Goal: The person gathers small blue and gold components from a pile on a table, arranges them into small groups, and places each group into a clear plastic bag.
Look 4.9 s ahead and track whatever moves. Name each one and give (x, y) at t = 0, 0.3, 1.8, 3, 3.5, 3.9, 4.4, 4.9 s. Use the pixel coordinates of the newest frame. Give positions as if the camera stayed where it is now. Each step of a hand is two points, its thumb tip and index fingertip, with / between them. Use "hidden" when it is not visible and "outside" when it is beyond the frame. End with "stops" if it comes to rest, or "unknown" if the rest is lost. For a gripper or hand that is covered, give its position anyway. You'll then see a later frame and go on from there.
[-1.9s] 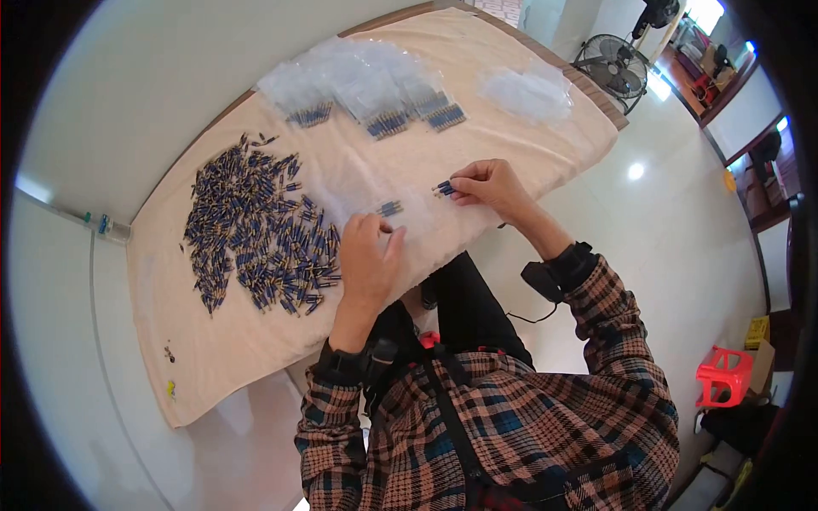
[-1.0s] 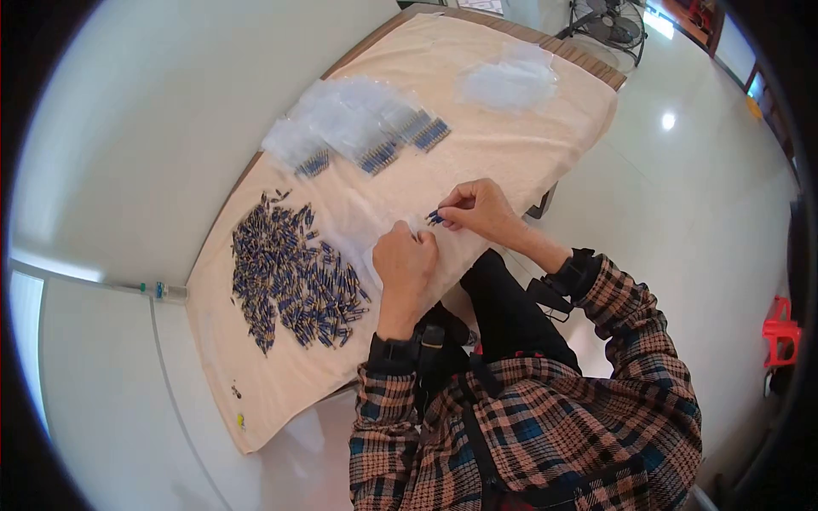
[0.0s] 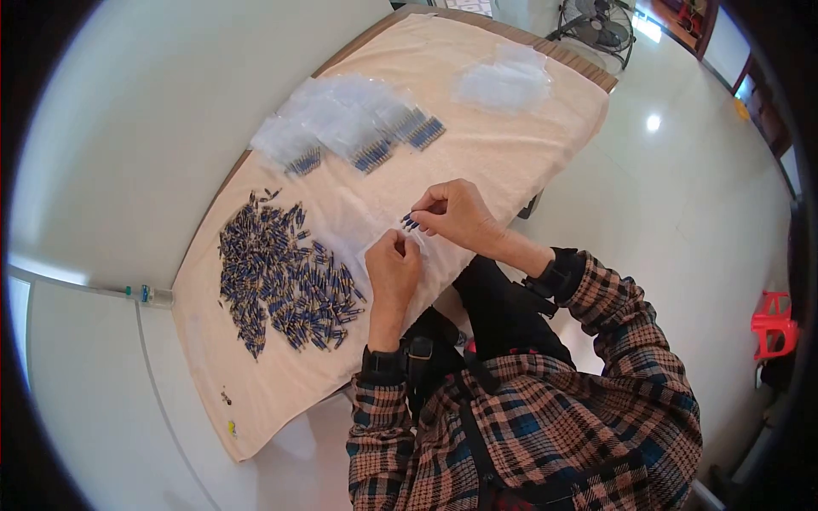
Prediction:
small clear plastic bag: (397, 235) (395, 235) (396, 237) (372, 253) (367, 255) (367, 259) stops
small bunch of blue and gold components: (410, 221) (414, 234) hidden (388, 248) stops
left hand: (409, 238)/(406, 246) (406, 238)/(404, 246) (407, 238)/(410, 249) (389, 284)/(382, 262) (390, 287)/(387, 263) (386, 286)/(383, 265) (356, 310)/(343, 297) (310, 311)/(298, 302)
right hand: (418, 218)/(421, 219) (420, 230)/(424, 228) (414, 246)/(415, 236) (401, 251)/(416, 238) (396, 243)/(373, 209) (400, 250)/(368, 241) (402, 251)/(373, 232) (402, 230)/(373, 218)

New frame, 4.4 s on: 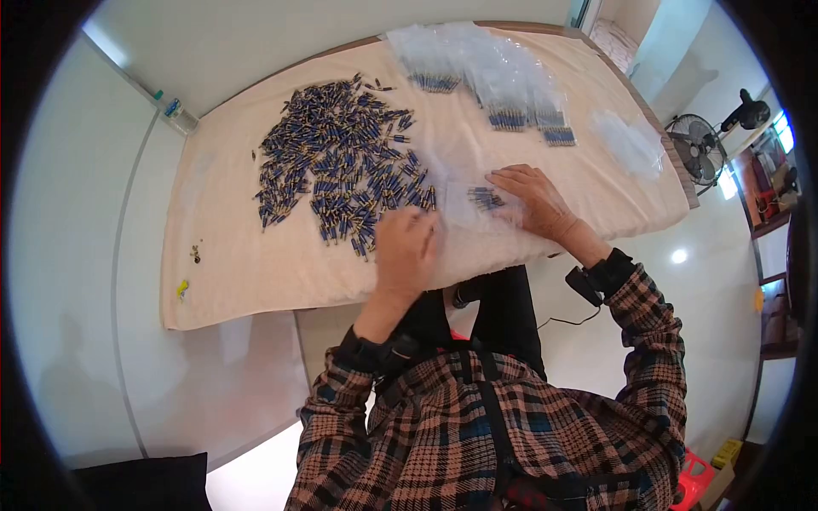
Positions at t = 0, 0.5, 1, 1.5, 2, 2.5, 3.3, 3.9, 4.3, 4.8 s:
handful of blue and gold components: hidden (384, 197) (374, 190) (396, 219) (385, 224) (385, 224) hidden hidden hidden hidden
left hand: (436, 236)/(435, 217) (373, 211)/(367, 195) (355, 189)/(354, 180) (383, 218)/(389, 204) (356, 231)/(365, 205) (376, 272)/(386, 250) (363, 250)/(366, 239) (358, 232)/(359, 220) (358, 238)/(358, 232) (377, 232)/(377, 230)
right hand: (502, 212)/(492, 179) (525, 195)/(512, 168) (390, 186)/(386, 164) (405, 219)/(400, 206) (401, 203)/(396, 192) (415, 243)/(402, 229) (385, 210)/(384, 204) (377, 235)/(385, 223) (379, 237)/(378, 226) (382, 227)/(381, 221)

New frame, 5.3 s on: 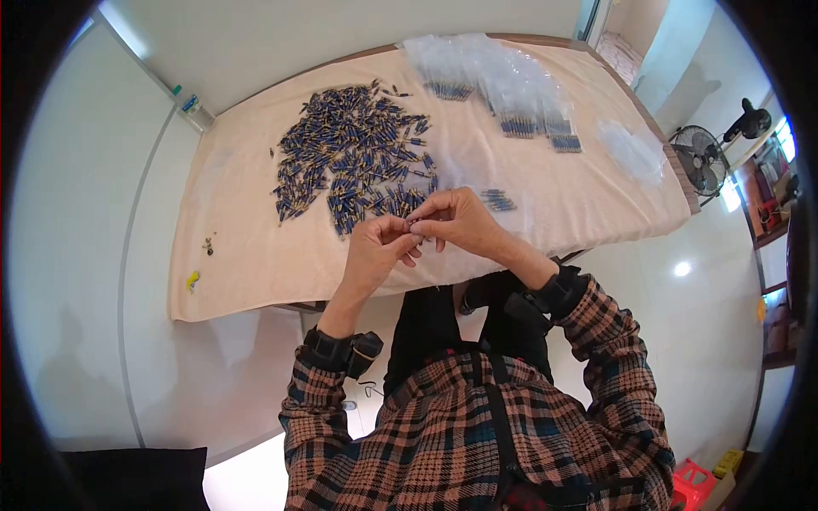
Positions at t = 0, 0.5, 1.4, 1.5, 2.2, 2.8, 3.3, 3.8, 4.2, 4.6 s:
small clear plastic bag: (498, 202) (498, 202) (498, 202) (498, 202) (498, 202) (498, 202) (498, 202) (519, 205) (510, 203) (498, 198)
small bunch of blue and gold components: (412, 222) (427, 221) (458, 217) (466, 220) (487, 240) (489, 240) (510, 248) (565, 235) (557, 220) (539, 211)
left hand: (414, 233)/(415, 232) (429, 228)/(431, 232) (456, 219)/(456, 227) (463, 221)/(463, 229) (487, 240)/(489, 241) (484, 241)/(486, 239) (507, 244)/(509, 241) (536, 217)/(521, 209) (533, 217)/(516, 215) (518, 211)/(507, 215)
right hand: (415, 228)/(409, 223) (421, 221)/(417, 221) (468, 232)/(466, 216) (474, 231)/(473, 217) (515, 217)/(512, 211) (499, 249)/(499, 240) (518, 256)/(517, 245) (573, 239)/(571, 233) (566, 224)/(563, 220) (549, 219)/(546, 216)

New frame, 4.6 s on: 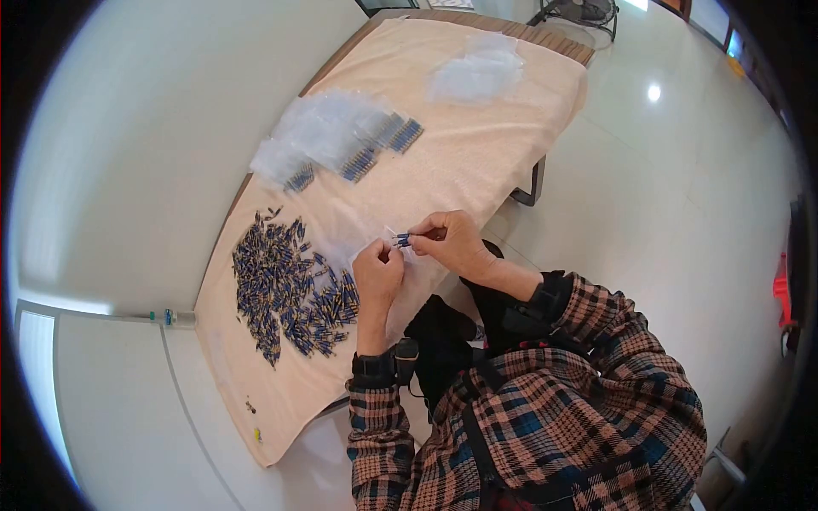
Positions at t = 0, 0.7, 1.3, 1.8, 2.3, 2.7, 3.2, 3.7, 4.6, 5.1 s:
small clear plastic bag: (382, 243) (381, 244) (378, 253) (378, 255) stops
small bunch of blue and gold components: (401, 240) (397, 247) (389, 256) hidden hidden hidden hidden hidden hidden hidden
single blue and gold component: hidden hidden hidden hidden hidden hidden hidden (334, 295) (375, 244) (412, 247)
left hand: (395, 247)/(393, 256) (393, 250)/(393, 259) (361, 265)/(357, 259) (366, 273)/(359, 263) (372, 289)/(367, 281) (384, 301)/(381, 289) (385, 306)/(382, 294) (391, 312)/(383, 293) (387, 306)/(384, 298) (387, 302)/(386, 294)
right hand: (414, 239)/(414, 235) (403, 246)/(404, 240) (401, 252)/(402, 245) (393, 256)/(396, 245) (406, 260)/(404, 249) (395, 264)/(401, 250) (397, 259)/(397, 249) (337, 299)/(331, 295) (381, 246)/(367, 241) (420, 246)/(417, 240)

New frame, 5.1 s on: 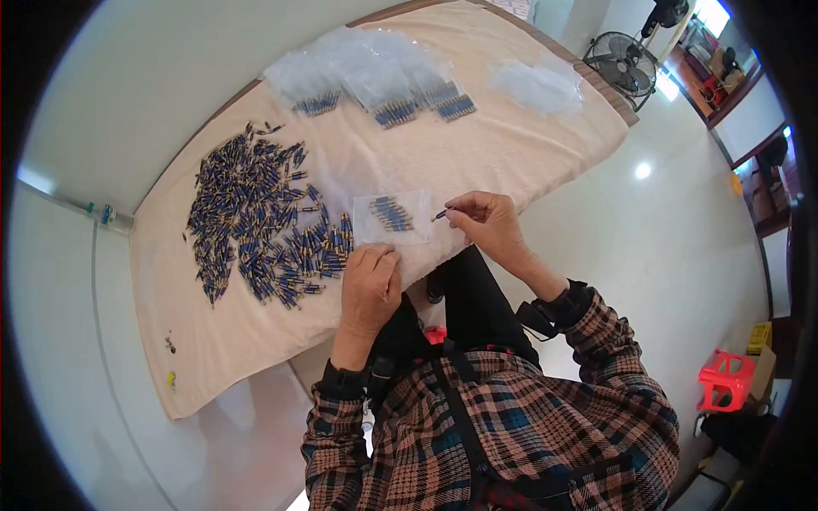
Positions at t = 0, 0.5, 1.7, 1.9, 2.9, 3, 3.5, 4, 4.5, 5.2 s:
small clear plastic bag: (391, 216) hidden (387, 219) (387, 218) (389, 203) (390, 202) (391, 198) (383, 195) (378, 200) (377, 203)
single blue and gold component: (440, 215) (427, 229) (409, 233) (405, 230) hidden hidden hidden hidden hidden hidden
right hand: (450, 217)/(446, 210) (439, 229)/(438, 224) (433, 231)/(428, 207) (434, 235)/(432, 188) (433, 192)/(412, 157) (431, 190)/(411, 158) (420, 182)/(402, 158) (416, 178)/(392, 156) (410, 183)/(381, 159) (402, 194)/(393, 161)

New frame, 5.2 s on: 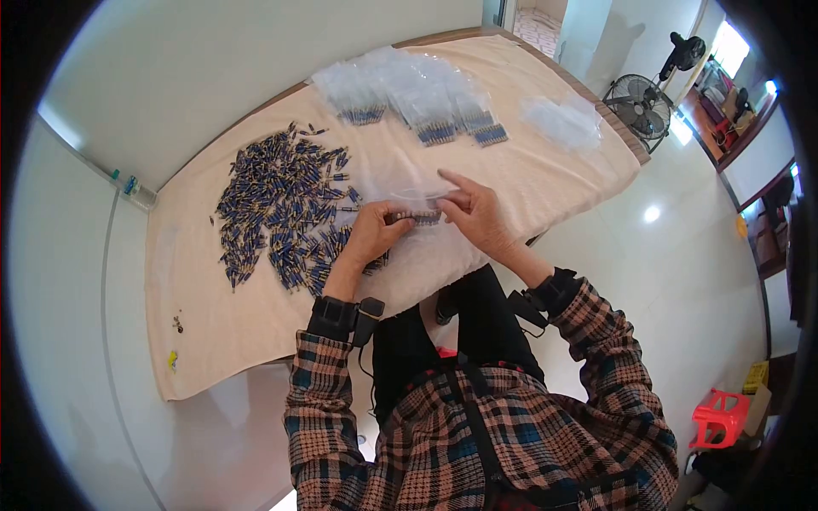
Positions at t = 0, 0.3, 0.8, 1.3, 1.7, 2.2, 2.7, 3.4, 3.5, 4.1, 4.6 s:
small clear plastic bag: (418, 210) (419, 210) (422, 210) (411, 205) (410, 194) (367, 114) (372, 101) (350, 97) (350, 98) (347, 102) (336, 83)
left hand: (411, 225)/(414, 217) (411, 226)/(415, 216) (415, 225)/(415, 220) (409, 221)/(408, 212) (404, 216)/(400, 202) (360, 191)/(349, 172) (362, 194)/(361, 183) (367, 197)/(367, 189) (369, 199)/(368, 191) stops
right hand: (442, 203)/(437, 173) (438, 220)/(436, 213) (437, 222)/(440, 216) (425, 214)/(433, 205) (423, 203)/(422, 193) (373, 115)/(378, 114) (382, 102)/(386, 96) (363, 94)/(350, 72) (363, 92)/(353, 74) (354, 88)/(350, 85) (329, 106)/(320, 100)

